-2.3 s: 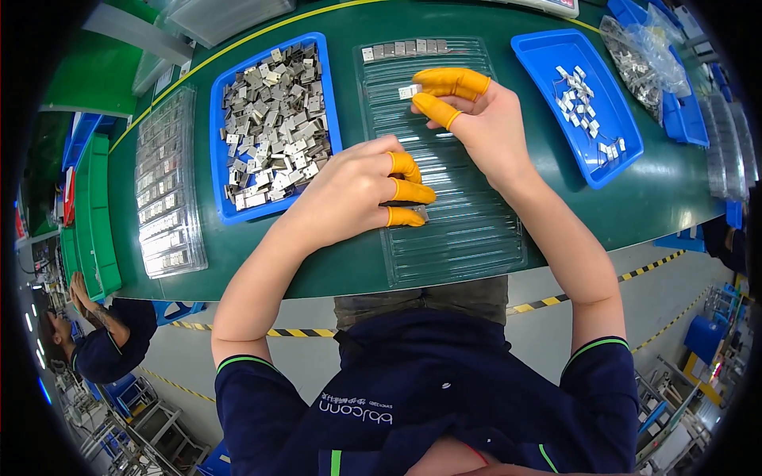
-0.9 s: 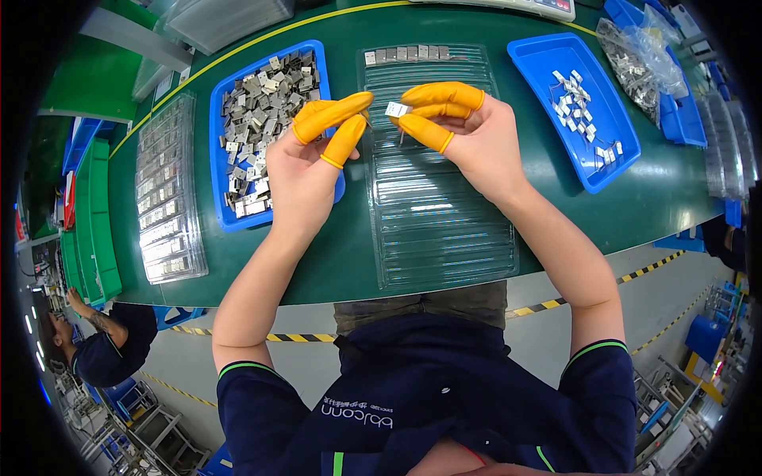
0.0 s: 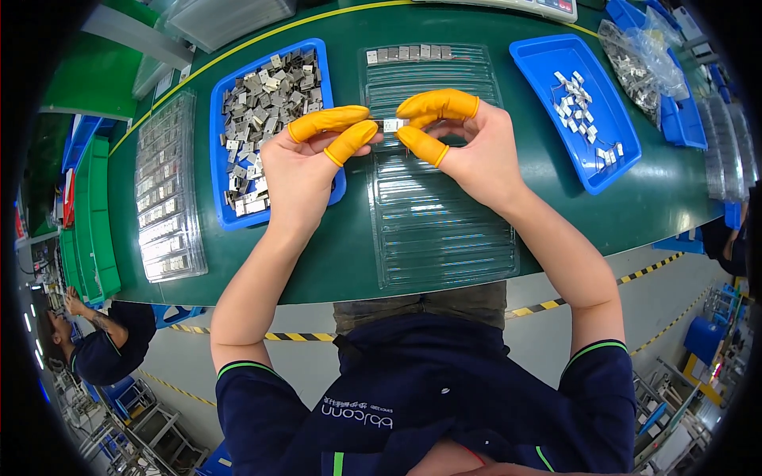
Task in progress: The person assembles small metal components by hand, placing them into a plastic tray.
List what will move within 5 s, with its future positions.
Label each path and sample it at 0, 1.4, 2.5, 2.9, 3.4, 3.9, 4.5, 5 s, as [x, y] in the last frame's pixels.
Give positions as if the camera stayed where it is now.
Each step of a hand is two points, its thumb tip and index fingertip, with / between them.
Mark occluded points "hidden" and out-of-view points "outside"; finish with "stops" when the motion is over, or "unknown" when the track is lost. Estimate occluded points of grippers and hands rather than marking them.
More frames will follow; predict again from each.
white connector insert with wires: [393, 125] [380, 147] hidden hidden hidden hidden hidden hidden
small metal connector shell: [379, 126] [354, 158] [384, 141] [444, 66] [475, 50] [455, 60] [451, 61] [450, 66]
left hand: [364, 131]/[361, 111] [357, 178]/[341, 153] [374, 150]/[372, 141] [403, 169]/[403, 124] [438, 228]/[446, 174] [440, 235]/[447, 184] stops
right hand: [406, 137]/[404, 113] [383, 179]/[377, 138] [411, 148]/[403, 128] [462, 80]/[461, 63] [490, 60]/[489, 41] [480, 72]/[477, 55] [476, 74]/[477, 59] [549, 50]/[546, 33]

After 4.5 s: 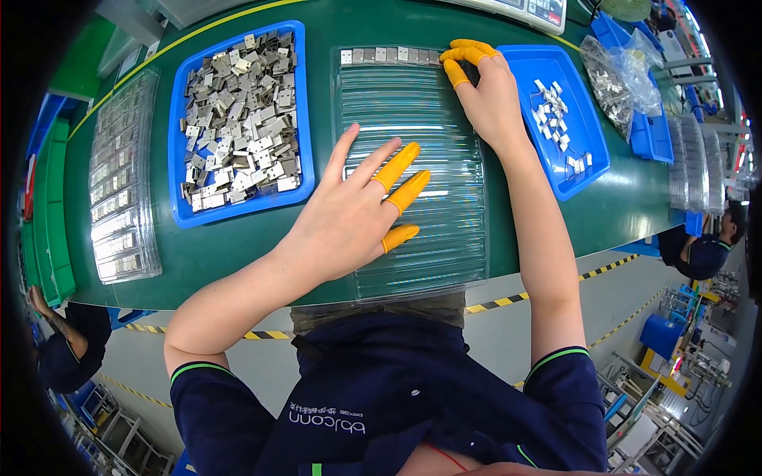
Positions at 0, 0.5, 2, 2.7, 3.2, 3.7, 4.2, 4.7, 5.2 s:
white connector insert with wires: hidden hidden hidden hidden [383, 93] [378, 94] [384, 92] [389, 89] [387, 119]
small metal connector shell: hidden hidden hidden hidden [359, 90] [361, 92] [365, 88] [363, 86] [372, 105]
left hand: [405, 231]/[418, 178] [406, 230]/[420, 180] [262, 88]/[263, 68] [370, 108]/[371, 88] [359, 104]/[363, 75] [358, 100]/[359, 77] [357, 100]/[354, 80] [356, 100]/[354, 80] [362, 110]/[362, 82]
right hand: [457, 72]/[460, 57] [535, 58]/[534, 42] [502, 58]/[504, 44] [396, 125]/[395, 99] [395, 109]/[399, 80] [391, 111]/[392, 84] [399, 105]/[398, 79] [403, 103]/[403, 76] [396, 127]/[387, 93]

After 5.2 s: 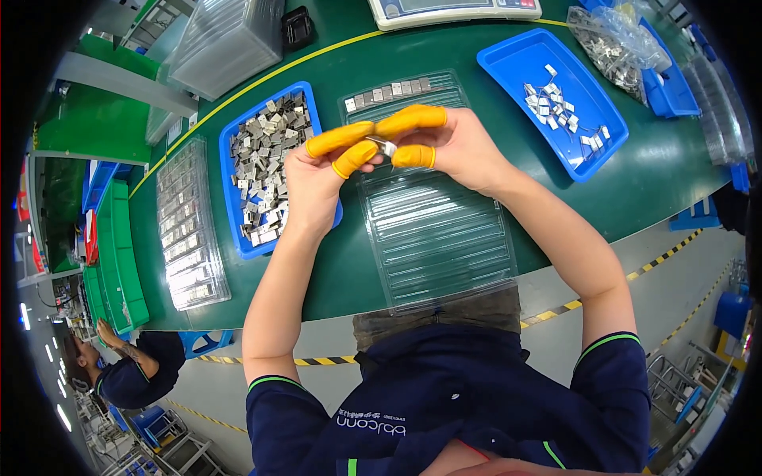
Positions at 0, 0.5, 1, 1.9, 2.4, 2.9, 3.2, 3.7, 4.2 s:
white connector insert with wires: [388, 149] [392, 166] [387, 135] hidden hidden hidden hidden hidden hidden
small metal connector shell: [375, 140] [384, 160] [384, 136] [385, 137] [371, 136] [420, 71] [438, 79] stops
left hand: [366, 147]/[363, 123] [379, 164]/[374, 121] [382, 148]/[377, 136] [377, 145]/[378, 137] [355, 129]/[360, 124] [392, 110]/[390, 79] [420, 109]/[414, 74] [437, 123]/[416, 84] [440, 124]/[428, 87]
right hand: [396, 154]/[384, 127] [396, 176]/[373, 152] [396, 151]/[389, 119] [400, 153]/[395, 141] [397, 143]/[392, 121] [451, 74]/[442, 62] [468, 81]/[457, 66] [465, 84]/[458, 76] [464, 83]/[450, 74]

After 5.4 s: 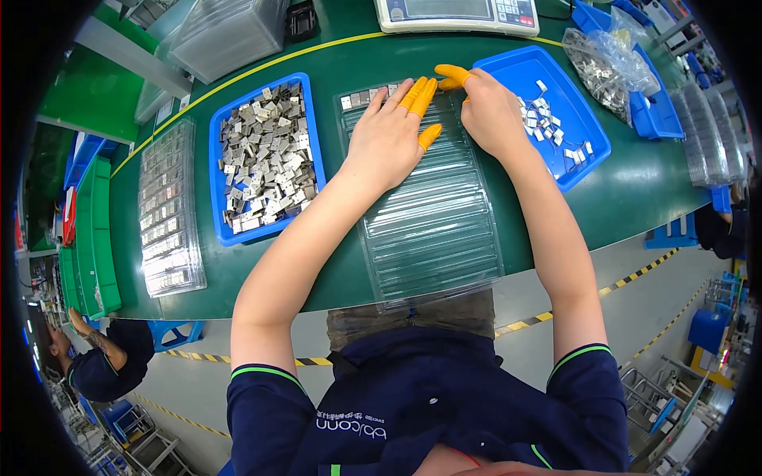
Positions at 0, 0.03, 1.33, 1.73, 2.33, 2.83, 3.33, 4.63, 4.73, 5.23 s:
white connector insert with wires: hidden hidden hidden hidden [528, 63] [467, 65] [379, 169] [374, 144] [374, 144] [382, 172]
small metal connector shell: hidden hidden hidden hidden [290, 140] [313, 127] [345, 141] [357, 148] [359, 148] [367, 172]
left hand: [434, 127]/[425, 88] [435, 127]/[426, 88] [413, 157]/[402, 112] [266, 143]/[258, 142] [286, 147]/[273, 140] [317, 135]/[313, 120] [344, 152]/[338, 136] [351, 158]/[349, 141] [349, 160]/[347, 142] [354, 177]/[358, 160]
right hand: [472, 95]/[457, 79] [473, 96]/[456, 78] [520, 105]/[523, 87] [525, 99]/[522, 90] [529, 67]/[535, 63] [473, 72]/[475, 59] [384, 165]/[371, 154] [389, 150]/[386, 134] [389, 150]/[386, 133] [386, 180]/[374, 154]

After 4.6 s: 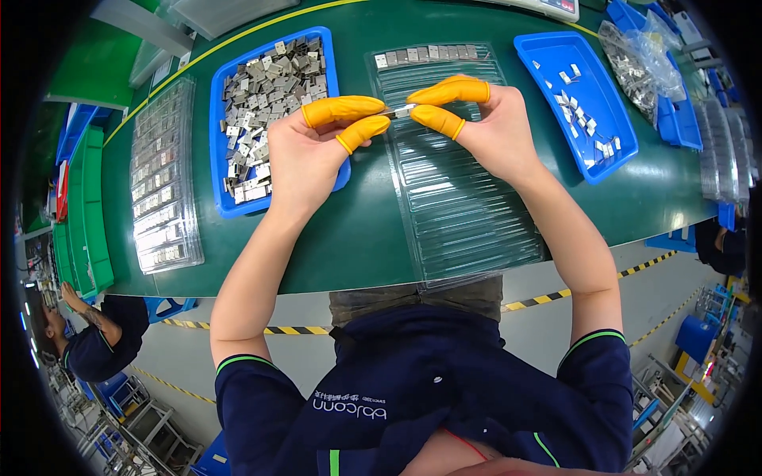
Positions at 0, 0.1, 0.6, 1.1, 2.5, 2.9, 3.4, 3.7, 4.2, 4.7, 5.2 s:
white connector insert with wires: [404, 111] [404, 111] [414, 143] [413, 148] hidden hidden hidden hidden hidden hidden hidden
small metal connector shell: [388, 114] [390, 114] [400, 142] [406, 147] [396, 102] [395, 98] [393, 94] [392, 91] [388, 83] stops
left hand: [377, 124]/[376, 105] [375, 126]/[374, 106] [382, 146]/[386, 127] [389, 153]/[393, 135] [407, 186]/[416, 169] [405, 185]/[414, 168] [406, 182]/[414, 163] [405, 181]/[411, 163] [397, 150]/[403, 123] [304, 126]/[306, 105] [304, 127]/[308, 109]
right hand: [421, 120]/[418, 102] [421, 119]/[419, 100] [417, 152]/[405, 122] [413, 159]/[407, 138] [417, 108]/[410, 95] [420, 110]/[407, 95] [419, 108]/[401, 85] [423, 109]/[403, 88] [555, 68]/[566, 42] [567, 95]/[559, 72] [576, 69]/[569, 54]

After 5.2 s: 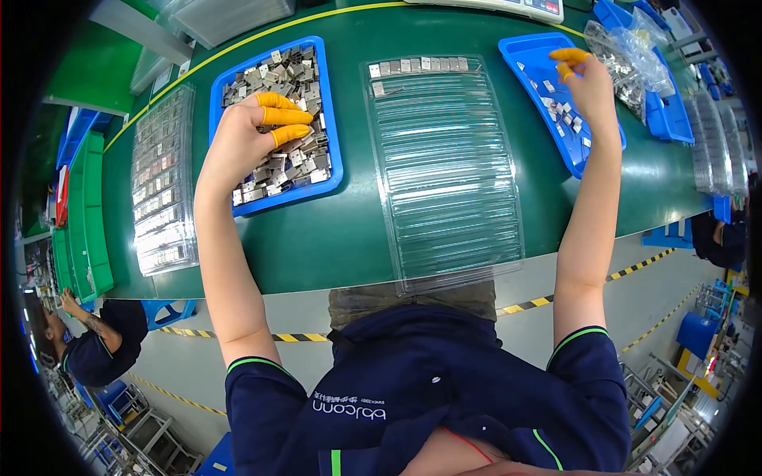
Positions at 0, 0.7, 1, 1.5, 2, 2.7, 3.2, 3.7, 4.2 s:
white connector insert with wires: hidden hidden [486, 36] [443, 64] [425, 87] [417, 87] [410, 105] hidden hidden
small metal connector shell: hidden [323, 119] [329, 85] [379, 91] [392, 98] [397, 104] [399, 106] [405, 127] [411, 69]
left hand: [299, 133]/[303, 115] [311, 124]/[314, 107] [319, 98]/[319, 71] [373, 100]/[372, 79] [387, 109]/[387, 90] [388, 115]/[385, 95] [382, 117]/[384, 98] [385, 134]/[391, 117] [424, 173]/[425, 147]
right hand: [562, 69]/[555, 55] [521, 49]/[522, 37] [495, 50]/[495, 29] [444, 77]/[440, 48] [435, 94]/[429, 76] [439, 88]/[424, 80] [422, 110]/[413, 96] [413, 130]/[407, 119] [425, 81]/[428, 69]

